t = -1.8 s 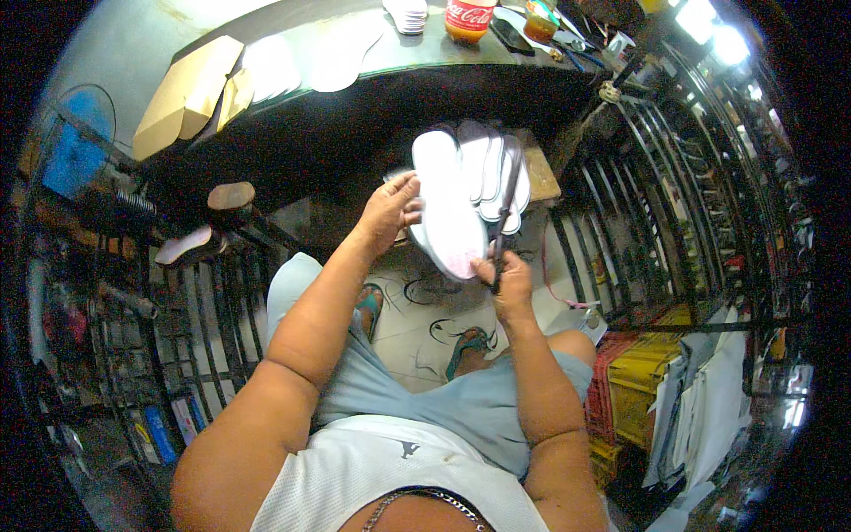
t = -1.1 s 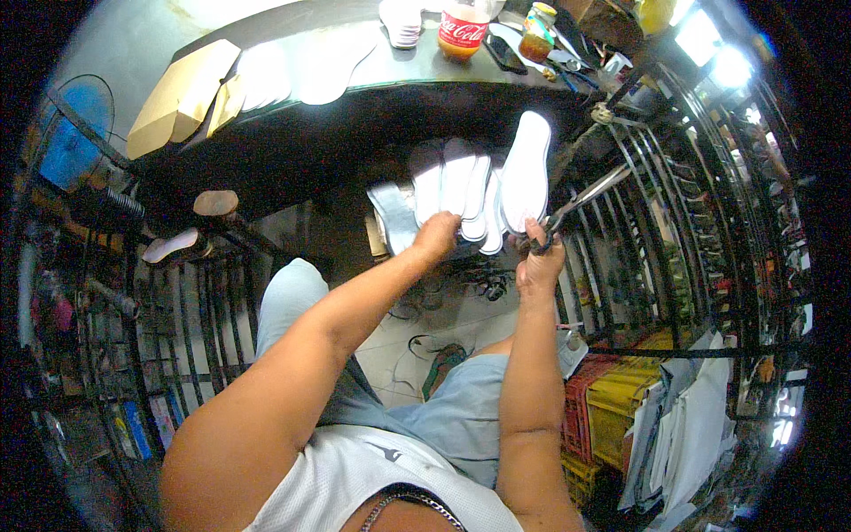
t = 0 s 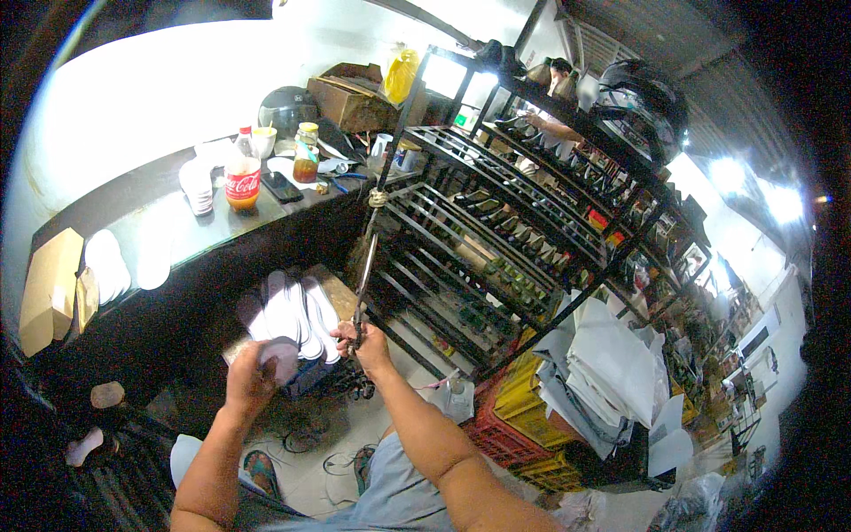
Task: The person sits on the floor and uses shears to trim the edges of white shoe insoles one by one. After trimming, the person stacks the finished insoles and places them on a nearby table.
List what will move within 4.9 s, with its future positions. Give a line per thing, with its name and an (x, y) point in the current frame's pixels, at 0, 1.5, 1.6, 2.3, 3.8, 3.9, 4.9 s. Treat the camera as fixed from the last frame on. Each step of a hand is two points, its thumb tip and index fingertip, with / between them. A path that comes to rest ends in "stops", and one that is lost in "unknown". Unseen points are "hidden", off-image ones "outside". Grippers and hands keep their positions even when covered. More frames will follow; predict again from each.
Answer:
large black shears: (363, 295) (262, 347) (264, 347) (265, 348) (280, 350) stops
white insole with gray edging: (277, 360) (238, 352) (241, 352) (243, 357) (245, 360) (245, 361) (234, 370)
left hand: (271, 360)/(269, 347) (230, 331)/(232, 322) (232, 331)/(234, 324) (237, 336)/(237, 328) (247, 348)/(248, 340) (247, 349)/(248, 340) (241, 360)/(244, 352)
right hand: (341, 324)/(337, 330) (269, 373)/(271, 391) (270, 373)/(272, 391) (268, 373)/(275, 388) (282, 377)/(293, 387) (283, 378)/(294, 387) (290, 382)/(301, 387)

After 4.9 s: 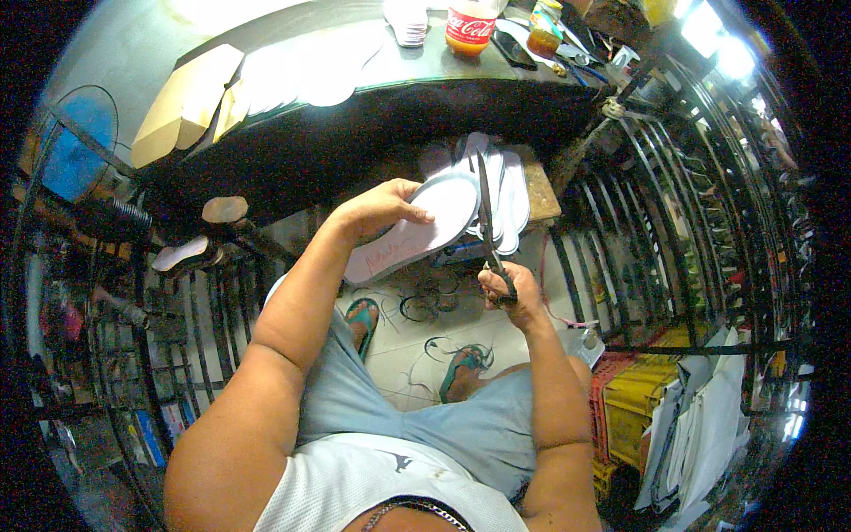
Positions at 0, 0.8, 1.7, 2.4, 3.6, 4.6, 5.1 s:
large black shears: (488, 233) (426, 346) (501, 259) (476, 260) (473, 268) (460, 272) (460, 270)
white insole with gray edging: (416, 229) (308, 345) (416, 200) (396, 181) (416, 194) (419, 215) (419, 213)
left hand: (432, 220)/(439, 213) (341, 370)/(339, 358) (457, 224)/(455, 214) (422, 210)/(422, 203) (421, 234)/(424, 225) (409, 259)/(413, 246) (411, 261)/(415, 245)
right hand: (481, 273)/(487, 283) (432, 392)/(454, 393) (490, 295)/(487, 307) (469, 308)/(479, 313) (470, 314)/(479, 322) (455, 316)/(462, 324) (452, 316)/(465, 323)

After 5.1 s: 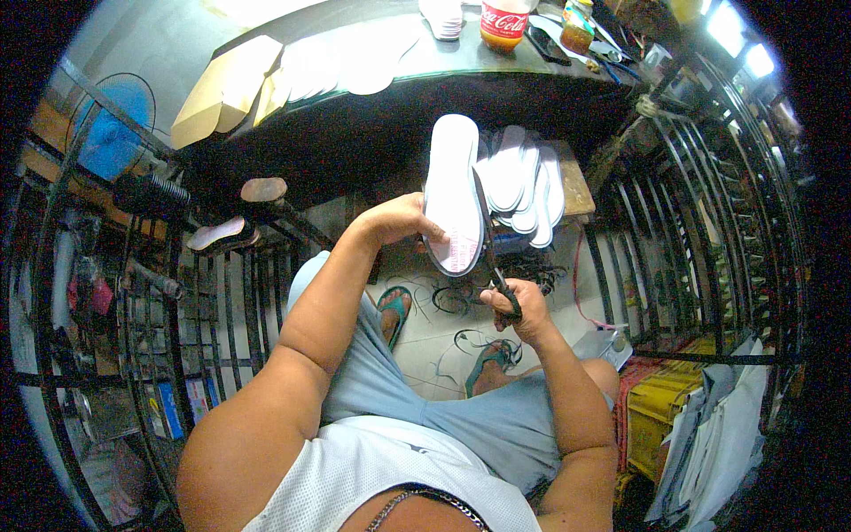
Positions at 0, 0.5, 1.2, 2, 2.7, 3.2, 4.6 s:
large black shears: (491, 250) (501, 248) (498, 226) (489, 229) (495, 222) (491, 209) (485, 221)
white insole with gray edging: (453, 194) (450, 187) (465, 200) (456, 207) (462, 211) (470, 225) (443, 243)
left hand: (444, 238)/(449, 225) (453, 200)/(459, 191) (479, 220)/(480, 205) (476, 218)/(476, 211) (457, 184)/(464, 180) (471, 204)/(477, 200) (460, 218)/(460, 202)
right hand: (482, 294)/(494, 302) (493, 294)/(509, 297) (497, 275)/(526, 275) (480, 271)/(499, 274) (490, 275)/(512, 275) (479, 261)/(510, 262) (479, 255)/(485, 273)

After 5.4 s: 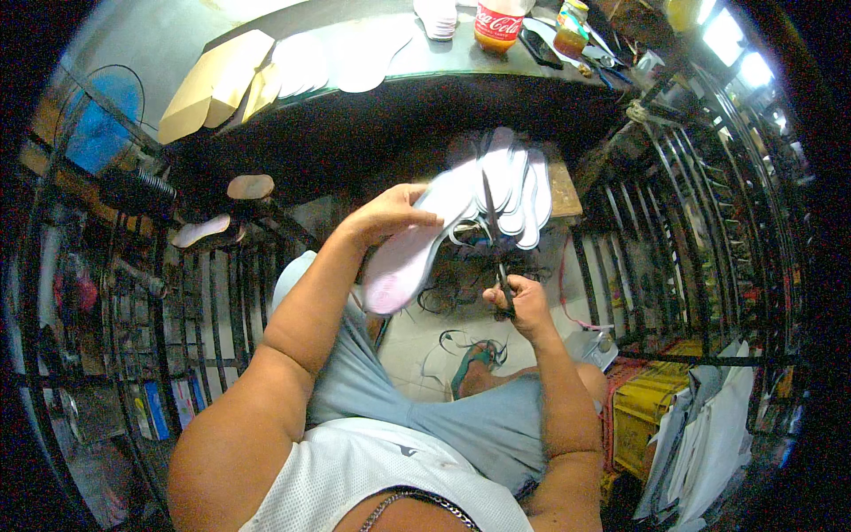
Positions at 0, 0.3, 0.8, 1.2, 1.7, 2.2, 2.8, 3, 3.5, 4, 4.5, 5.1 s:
large black shears: (495, 239) (526, 216) (522, 220) (464, 242) (463, 239) (465, 234) (470, 234) (470, 237) (471, 247) (470, 251) (478, 246) (470, 252)
white insole with gray edging: (420, 239) (456, 214) (442, 171) (416, 165) (409, 176) (406, 180) (409, 178) (413, 175) (429, 165) (441, 172) (451, 179) (446, 185)
left hand: (440, 219)/(443, 204) (440, 182)/(439, 179) (431, 194)/(432, 186) (436, 195)/(432, 183) (446, 198)/(438, 187) (447, 201)/(439, 194) (454, 206)/(445, 197) (452, 205)/(444, 194) (448, 201)/(444, 186) (451, 217)/(451, 198) (463, 227)/(460, 205) (443, 185)/(440, 166)
right hand: (484, 290)/(493, 293) (496, 265)/(500, 261) (503, 254)/(492, 267) (464, 273)/(448, 290) (454, 272)/(451, 287) (452, 269)/(453, 286) (461, 270)/(461, 288) (459, 273)/(464, 289) (462, 287)/(472, 299) (462, 288)/(468, 305) (468, 281)/(474, 299) (462, 288)/(467, 304)

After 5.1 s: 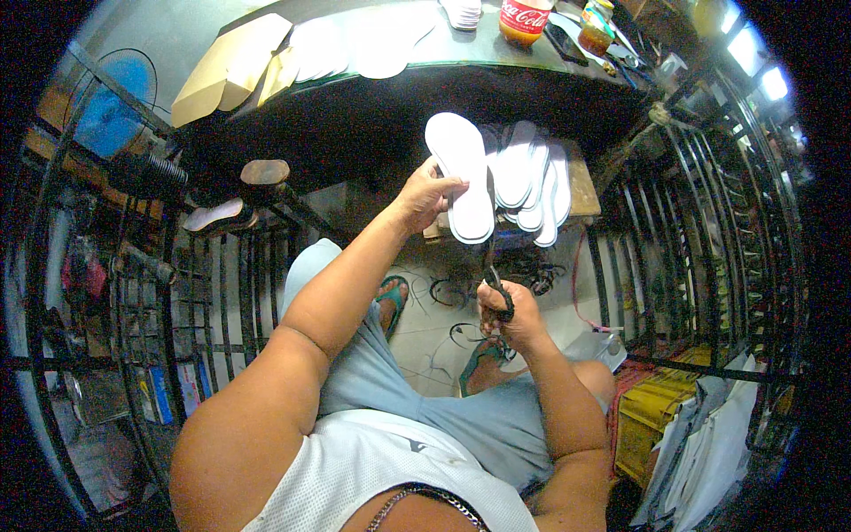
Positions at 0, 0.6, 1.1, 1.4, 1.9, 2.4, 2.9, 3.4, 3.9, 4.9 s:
large black shears: (491, 249) (500, 251) (503, 252) (507, 253) (518, 251) (572, 238) (632, 235) (611, 256) (595, 186) (590, 166)
white insole with gray edging: (463, 177) (472, 189) (473, 191) (476, 192) (481, 205) (465, 186) (528, 162) (521, 173) stops
left hand: (466, 178)/(461, 158) (476, 200)/(471, 174) (479, 204)/(474, 177) (483, 206)/(477, 179) (494, 220)/(488, 196) (493, 202)/(489, 176) (541, 162)/(518, 147) (464, 162)/(460, 161) (490, 175)/(463, 160) (503, 166)/(486, 156)
right hand: (481, 286)/(484, 302) (499, 278)/(486, 299) (495, 277)/(493, 302) (488, 279)/(495, 299) (501, 272)/(498, 290) (558, 247)/(546, 265) (613, 242)/(591, 259) (595, 249)/(592, 268) (578, 208)/(604, 209) (579, 193)/(591, 176)

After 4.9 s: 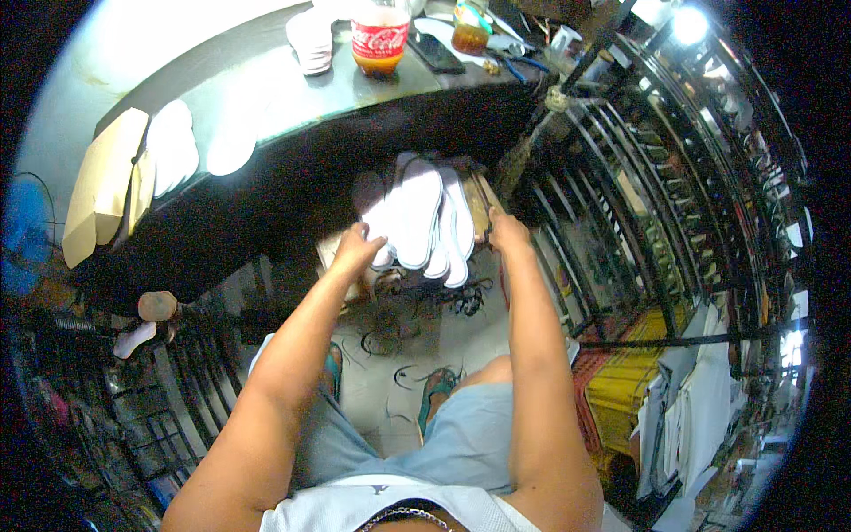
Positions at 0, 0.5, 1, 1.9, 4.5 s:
stack of white insoles: (416, 218) (416, 218) (416, 218) (391, 221) hidden
left hand: (385, 239)/(364, 227) (384, 246)/(367, 236) (384, 245)/(364, 231) (364, 244)/(348, 238) (309, 445)/(306, 431)
right hand: (483, 236)/(494, 209) (488, 230)/(492, 206) (489, 235)/(491, 209) (404, 225)/(417, 207) unknown

